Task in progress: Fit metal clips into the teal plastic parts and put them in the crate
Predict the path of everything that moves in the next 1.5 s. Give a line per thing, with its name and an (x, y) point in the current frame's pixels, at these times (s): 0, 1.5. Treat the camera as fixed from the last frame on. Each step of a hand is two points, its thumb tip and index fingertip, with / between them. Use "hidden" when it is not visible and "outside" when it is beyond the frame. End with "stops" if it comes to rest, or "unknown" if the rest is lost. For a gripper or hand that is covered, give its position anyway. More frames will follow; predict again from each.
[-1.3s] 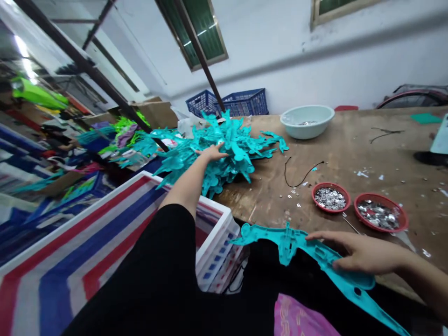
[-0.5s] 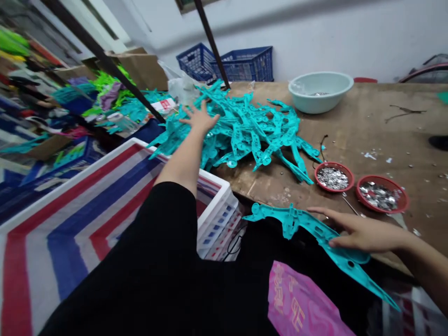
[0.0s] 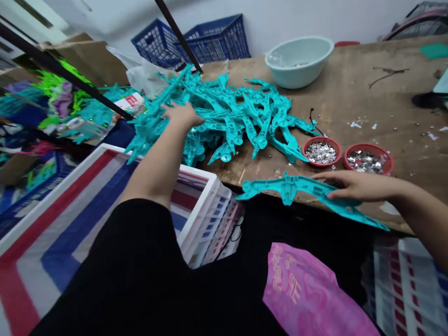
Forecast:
bunch of teal plastic parts: (214, 117) (240, 147)
left hand: (223, 107)/(210, 110) (283, 205)/(303, 195)
right hand: (324, 200)/(306, 179) (371, 163)/(378, 158)

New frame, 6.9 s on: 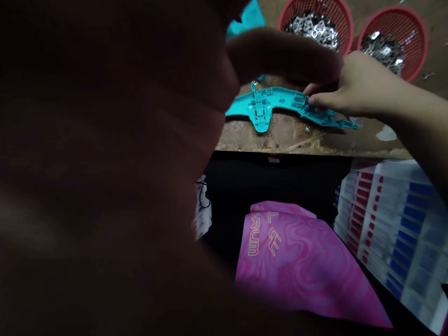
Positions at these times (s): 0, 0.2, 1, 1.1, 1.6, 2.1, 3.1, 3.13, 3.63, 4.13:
right hand: (314, 100)/(307, 99) (312, 98)/(303, 97) (310, 91)/(295, 80) (319, 60)/(303, 41) (329, 50)/(315, 45) (332, 46)/(324, 31) (293, 102)/(276, 99) (293, 103)/(277, 99) (310, 87)/(296, 90) (302, 101)/(290, 105)

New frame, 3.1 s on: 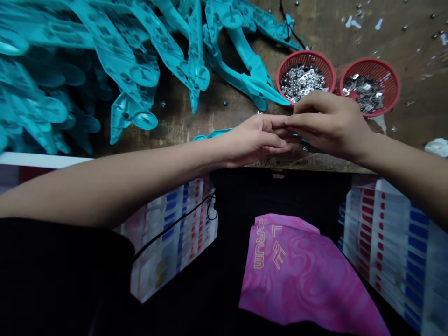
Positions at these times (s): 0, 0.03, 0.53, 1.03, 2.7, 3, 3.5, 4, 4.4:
thin metal hand tool: hidden hidden hidden hidden (327, 123) (332, 127) (316, 127) (299, 128) (297, 128)
left hand: (297, 151)/(322, 121) (297, 152)/(322, 121) (272, 164)/(289, 135) (272, 163)/(291, 140) (269, 161)/(289, 133) (268, 161)/(287, 133) (269, 168)/(286, 134) (276, 163)/(291, 135) (279, 161)/(292, 131)
right hand: (288, 129)/(275, 126) (288, 130)/(276, 127) (302, 117)/(292, 119) (297, 126)/(289, 130) (338, 130)/(340, 123) (330, 129)/(335, 119) (312, 129)/(315, 125) (315, 128)/(313, 132) (311, 129)/(311, 132)

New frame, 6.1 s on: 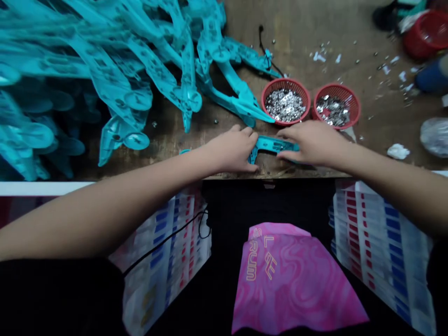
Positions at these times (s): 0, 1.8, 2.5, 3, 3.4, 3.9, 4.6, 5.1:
teal plastic part: (260, 145) (390, 90) stops
teal plastic part: hidden hidden (275, 157) (275, 205) (276, 200) (274, 198) (275, 199) (274, 194)
left hand: (255, 165)/(252, 142) (272, 155)/(293, 157) (256, 161)/(266, 142) (257, 187)/(277, 189) (257, 182)/(278, 183) (256, 182)/(275, 182) (258, 184)/(276, 183) (259, 181)/(277, 177)

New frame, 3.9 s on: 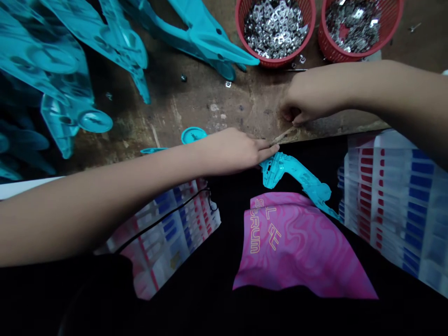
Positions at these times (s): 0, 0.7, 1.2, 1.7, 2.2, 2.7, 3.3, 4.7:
teal plastic part: (274, 168) (275, 168) (274, 163) (257, 116) (263, 105) (255, 108) (247, 119) (256, 104)
small metal clip: hidden hidden hidden hidden (273, 86) (266, 75) (260, 88) hidden
left hand: (251, 152)/(274, 149) (253, 155)/(275, 150) (253, 151)/(276, 142) (234, 121)/(254, 99) (263, 133)/(268, 96) (269, 124)/(283, 87) (259, 94)/(264, 108) (256, 126)/(275, 104)
right hand: (294, 119)/(291, 120) (286, 123)/(291, 119) (290, 119)/(287, 116) (282, 81)/(267, 85) (275, 77)/(265, 89) (269, 76)/(257, 77) (262, 90)/(253, 88) (346, 36)/(348, 16)

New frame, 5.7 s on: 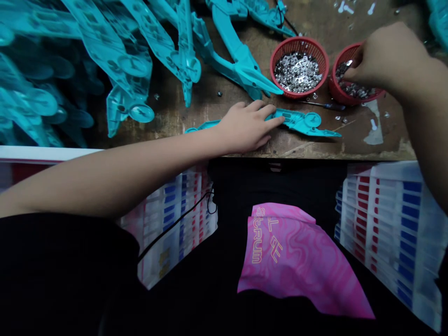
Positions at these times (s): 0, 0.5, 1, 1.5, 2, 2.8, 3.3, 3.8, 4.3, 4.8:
thin metal hand tool: (325, 105) (325, 105) (325, 105) hidden hidden hidden (319, 104) (308, 110) (295, 116) (295, 116)
left hand: (264, 139)/(283, 119) (266, 137)/(284, 120) (269, 140)/(284, 122) (269, 142)/(286, 122) (271, 146)/(288, 125) (271, 146)/(288, 125) (268, 143)/(286, 123) (269, 153)/(279, 105) (269, 151)/(284, 116) (269, 146)/(285, 115)
right hand: (341, 78)/(355, 74) (323, 61)/(316, 54) (302, 91)/(296, 88) (300, 115)/(294, 113) (298, 114)/(292, 116) (293, 119)/(291, 119) (323, 102)/(340, 94) (317, 112)/(324, 110) (317, 113)/(313, 119) (314, 119)/(312, 123)

